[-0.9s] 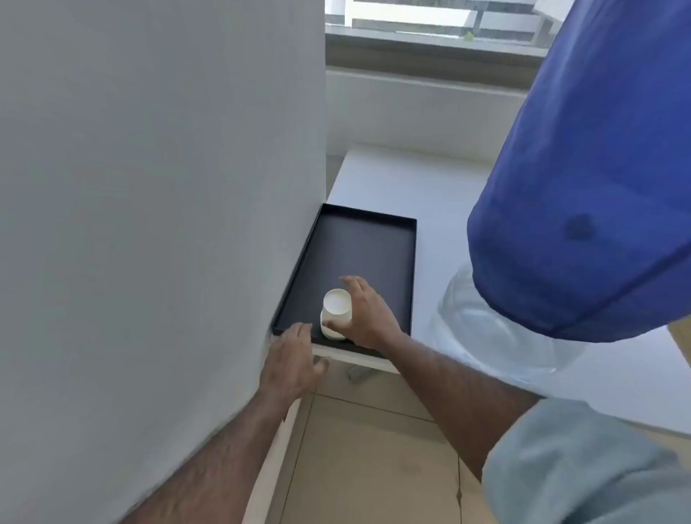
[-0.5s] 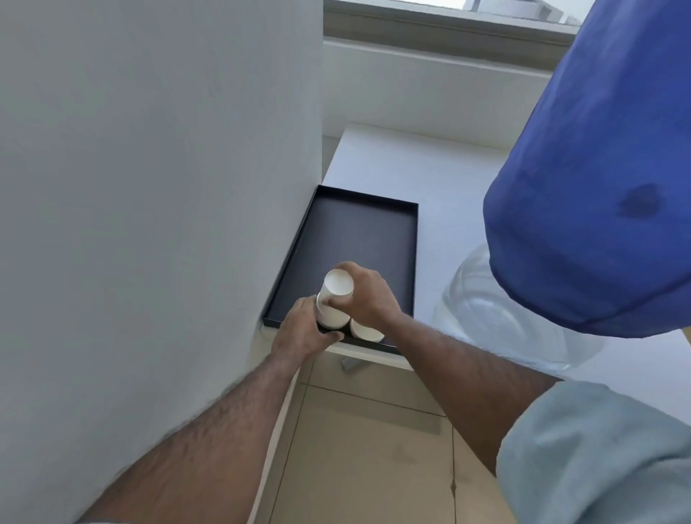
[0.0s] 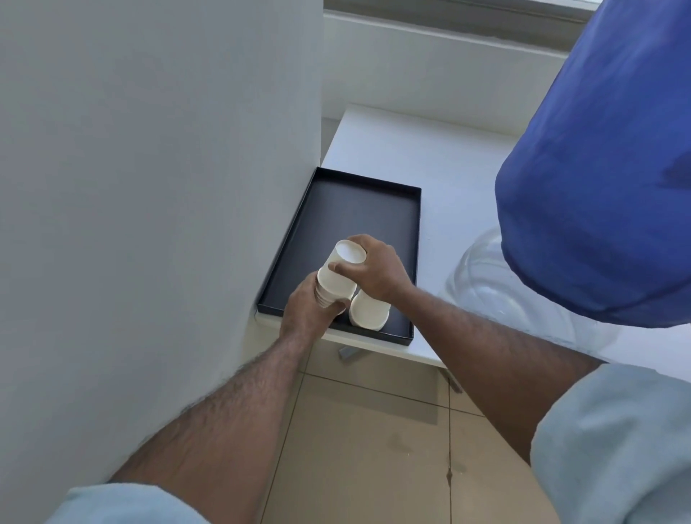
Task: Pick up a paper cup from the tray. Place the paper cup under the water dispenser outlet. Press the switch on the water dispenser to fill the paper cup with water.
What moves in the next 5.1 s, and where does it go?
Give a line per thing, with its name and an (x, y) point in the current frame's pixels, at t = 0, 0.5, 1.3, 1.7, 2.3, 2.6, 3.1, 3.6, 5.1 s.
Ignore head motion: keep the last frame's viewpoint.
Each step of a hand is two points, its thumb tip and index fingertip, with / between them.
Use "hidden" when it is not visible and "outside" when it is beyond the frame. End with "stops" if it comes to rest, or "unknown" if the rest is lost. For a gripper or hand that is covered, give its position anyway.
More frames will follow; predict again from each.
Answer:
white paper cup: (342, 268) (394, 235) (476, 433) (493, 439) (497, 408) (498, 407) (497, 412) (500, 410) (493, 414)
left hand: (350, 302)/(329, 279) (351, 318)/(318, 286) (450, 404)/(465, 408) (488, 393)/(490, 397) (532, 390)/(523, 396) (524, 387)/(529, 393) stops
right hand: (330, 262)/(345, 244) (403, 216)/(418, 221) (467, 464)/(477, 419) (477, 461)/(492, 424) (481, 426)/(501, 396) (477, 423)/(498, 393) (473, 427)/(489, 397) (474, 418)/(498, 394) (475, 428)/(497, 400)

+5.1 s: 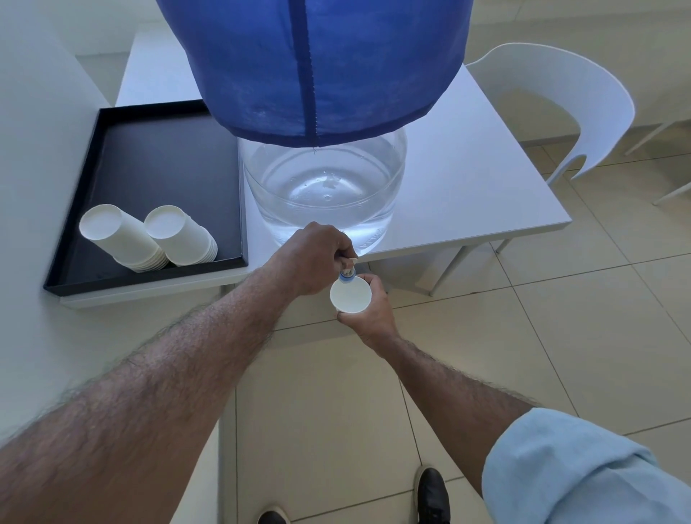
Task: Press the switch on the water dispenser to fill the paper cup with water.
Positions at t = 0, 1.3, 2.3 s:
white paper cup: (351, 296) (351, 301) (394, 290)
left hand: (340, 258)/(353, 261) (339, 256)/(355, 258) (315, 312)/(321, 292)
right hand: (337, 315)/(353, 282) (336, 321)/(355, 289) (377, 309)/(398, 277)

